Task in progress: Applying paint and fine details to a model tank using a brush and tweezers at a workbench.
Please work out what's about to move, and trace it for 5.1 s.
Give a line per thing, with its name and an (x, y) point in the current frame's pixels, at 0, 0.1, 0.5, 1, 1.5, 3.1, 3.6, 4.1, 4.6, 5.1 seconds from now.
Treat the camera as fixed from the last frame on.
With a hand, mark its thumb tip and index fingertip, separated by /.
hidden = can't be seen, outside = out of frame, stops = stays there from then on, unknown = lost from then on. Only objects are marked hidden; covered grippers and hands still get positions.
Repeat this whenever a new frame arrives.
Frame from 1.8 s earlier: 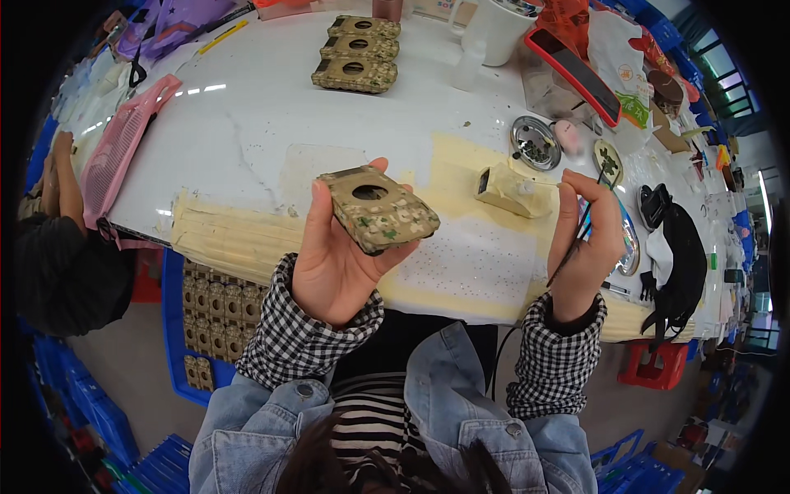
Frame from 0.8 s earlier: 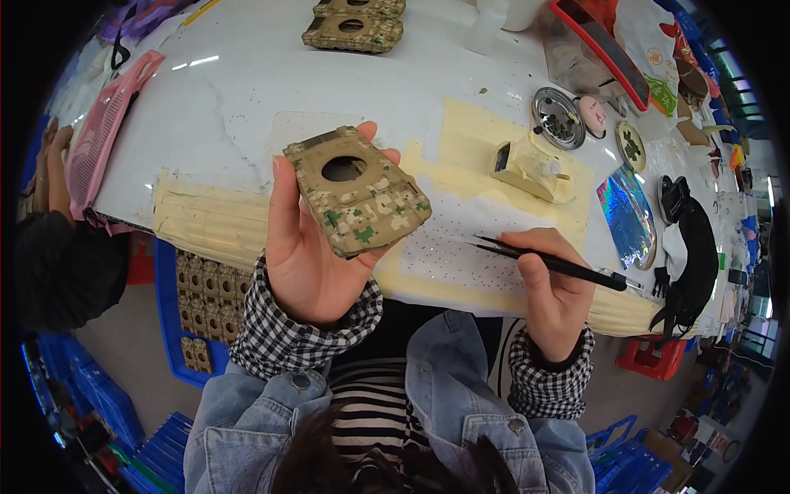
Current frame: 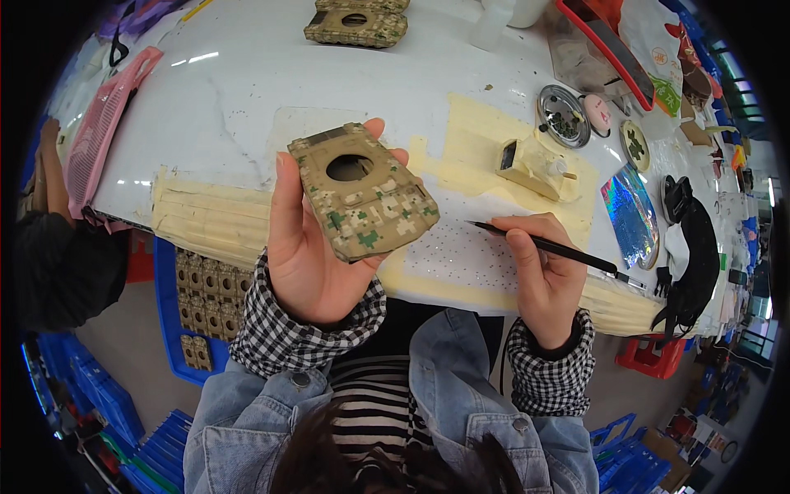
camouflage model tank hull: (363, 191) (362, 193) (362, 192) (361, 192) hidden hidden hidden (362, 189) (409, 202) (411, 201)
black tweezers: (547, 246) (547, 246) (547, 246) (551, 244) (548, 246) (542, 245) (541, 245) (557, 250) (600, 300) (581, 284)

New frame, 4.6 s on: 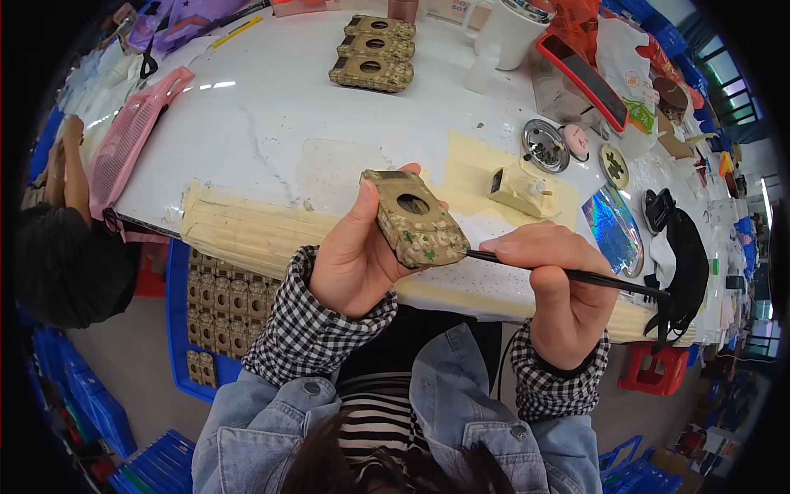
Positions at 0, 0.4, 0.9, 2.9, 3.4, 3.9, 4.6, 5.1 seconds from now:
black tweezers: (568, 273) (551, 262) (546, 261) stops
right hand: (523, 271)/(508, 247) (492, 257)/(482, 238) (485, 257)/(477, 236) (485, 257)/(479, 233) unknown

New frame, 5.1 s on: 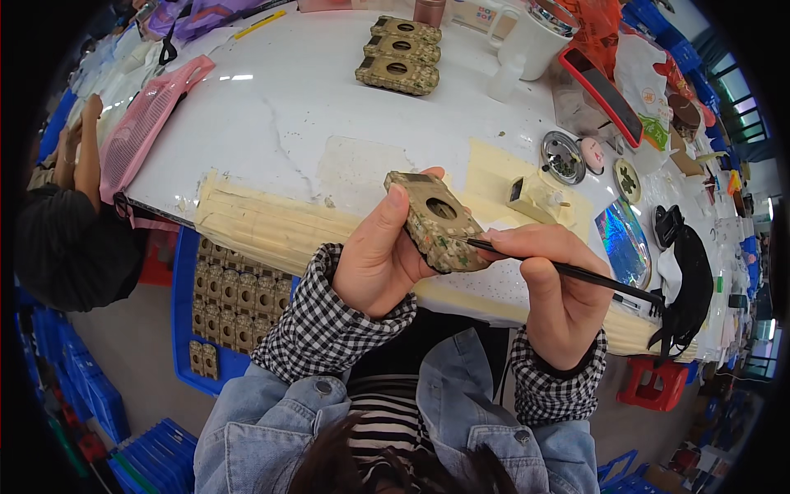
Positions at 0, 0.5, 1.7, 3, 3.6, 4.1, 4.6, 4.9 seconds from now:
black tweezers: (564, 268) hidden (618, 287) (554, 296) (554, 295) (553, 296) (560, 292) (564, 289)
left hand: (378, 183)/(441, 175) (377, 182)/(441, 174) (380, 179)/(444, 175) (400, 188)/(434, 170) unknown

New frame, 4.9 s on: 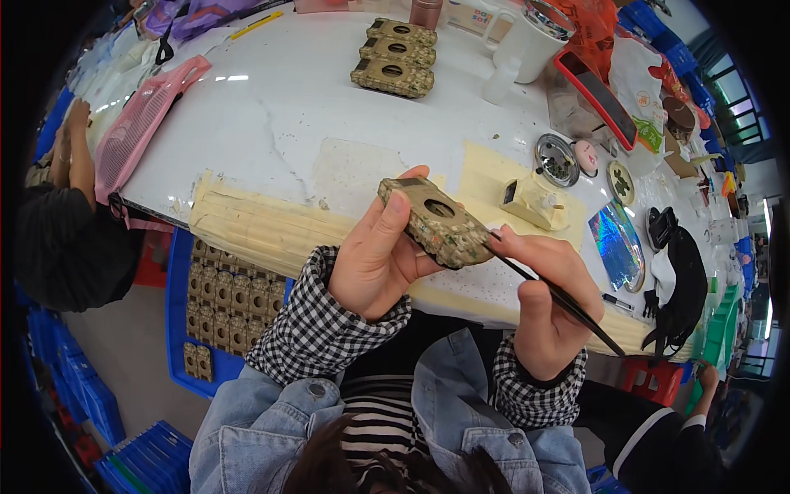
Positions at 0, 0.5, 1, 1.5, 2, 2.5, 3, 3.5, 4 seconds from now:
camouflage model tank hull: (437, 222) (445, 254) (462, 260) (466, 270) (466, 270) (479, 268) (481, 268) (480, 267) (409, 214)
black tweezers: (558, 291) (596, 261) (578, 241) (584, 245) (594, 253) (588, 301) (581, 297) (584, 297) (594, 242)
thin wooden applicator stick: (558, 207) (558, 207) (562, 203) (565, 204) (576, 204) (550, 277) (540, 269) (544, 267) (570, 202)
left hand: (384, 189)/(428, 172) (380, 206)/(459, 204) (407, 217)/(481, 223) (417, 223)/(489, 231) (416, 222)/(491, 232) (432, 225)/(492, 231) (433, 226)/(493, 233) (428, 225)/(494, 234) (354, 175)/(440, 169)
right hand: (519, 280)/(518, 240) (585, 221)/(594, 212) (560, 210)/(572, 204) (569, 208)/(579, 203) (583, 211)/(594, 207) (549, 274)/(557, 260) (544, 265)/(548, 257) (557, 263)/(554, 253) (586, 203)/(594, 202)

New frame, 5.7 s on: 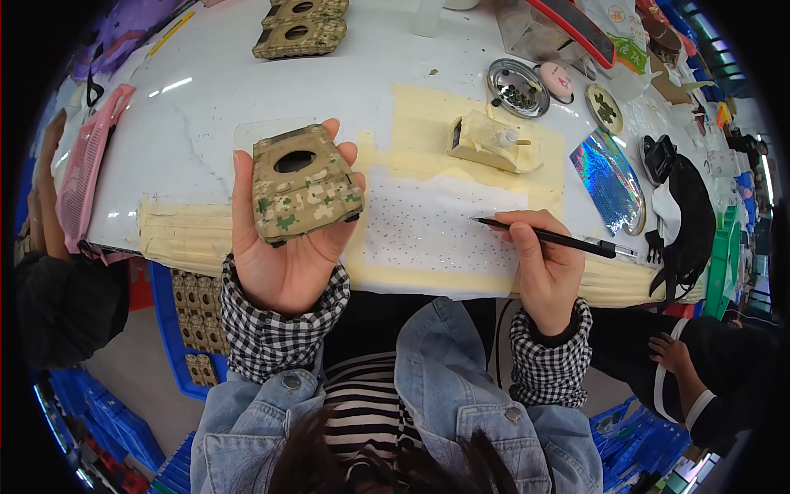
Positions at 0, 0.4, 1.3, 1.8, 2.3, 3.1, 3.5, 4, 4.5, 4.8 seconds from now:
camouflage model tank hull: hidden hidden (358, 184) (346, 184) (343, 191) (358, 199) (383, 209) (394, 205) stops
black tweezers: (547, 236) (546, 235) (572, 228) (515, 286) (511, 286) (574, 242) (544, 192) (509, 168) stops
right hand: (511, 226)/(505, 218) (511, 226)/(504, 220) (538, 218)/(523, 209) (480, 261)/(492, 240) (477, 261)/(489, 240) (549, 230)/(531, 219) (532, 175)/(473, 197) (464, 158)/(423, 188) (459, 149)/(424, 185) (458, 147)/(424, 183)

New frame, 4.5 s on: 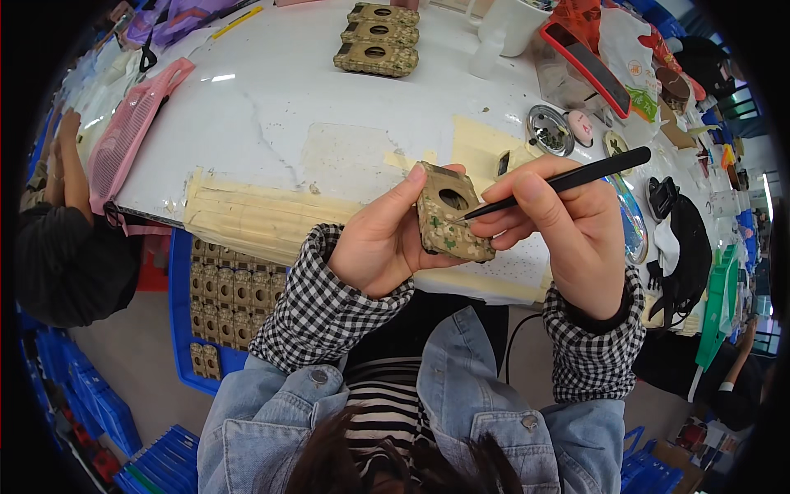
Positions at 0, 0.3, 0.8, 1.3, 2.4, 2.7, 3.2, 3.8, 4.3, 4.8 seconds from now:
right hand: (532, 169)/(498, 193) (531, 167)/(497, 192) (530, 173)/(497, 191) (529, 174)/(496, 193) (529, 180)/(496, 198) (521, 191)/(492, 195) stops

